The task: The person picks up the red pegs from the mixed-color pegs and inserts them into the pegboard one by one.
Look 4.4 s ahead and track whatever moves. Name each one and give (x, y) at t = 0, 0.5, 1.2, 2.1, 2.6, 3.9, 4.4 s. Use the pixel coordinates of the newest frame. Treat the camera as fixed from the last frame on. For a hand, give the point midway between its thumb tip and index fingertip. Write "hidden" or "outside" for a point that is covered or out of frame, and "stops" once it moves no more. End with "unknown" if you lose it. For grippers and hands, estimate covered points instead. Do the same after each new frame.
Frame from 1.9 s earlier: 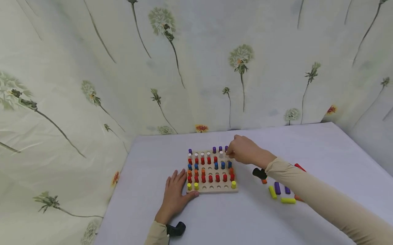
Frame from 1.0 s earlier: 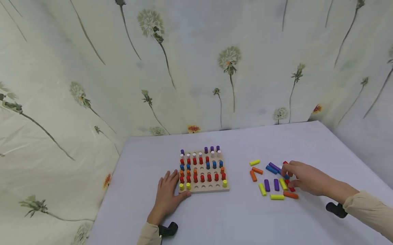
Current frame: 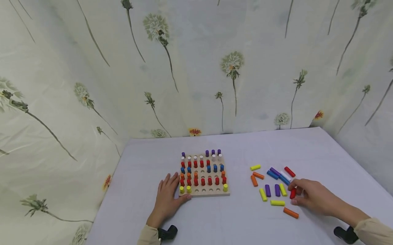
red peg: (293, 193) (295, 189) (293, 180) (238, 159) (220, 159) (215, 163) hidden
right hand: (292, 193) (296, 190) (299, 175) (246, 155) (228, 154) (220, 159) (219, 160)

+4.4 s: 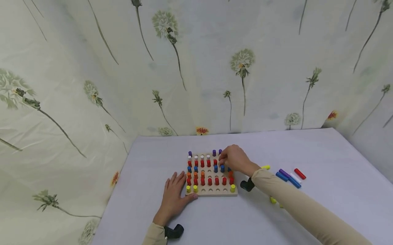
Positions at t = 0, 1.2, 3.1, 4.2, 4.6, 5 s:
red peg: (300, 174) hidden (296, 171) (262, 157) (247, 155) (235, 155)
right hand: (227, 160) (279, 160) (302, 169) (272, 155) (256, 153) (244, 152)

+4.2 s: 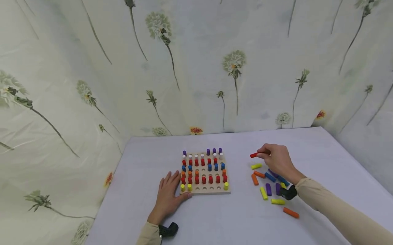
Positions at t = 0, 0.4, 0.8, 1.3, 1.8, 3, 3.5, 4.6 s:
red peg: (254, 155) (239, 153) (228, 154) (221, 160) (222, 161) hidden hidden hidden
right hand: (263, 154) (249, 152) (237, 151) (229, 156) (228, 158) (227, 160) stops

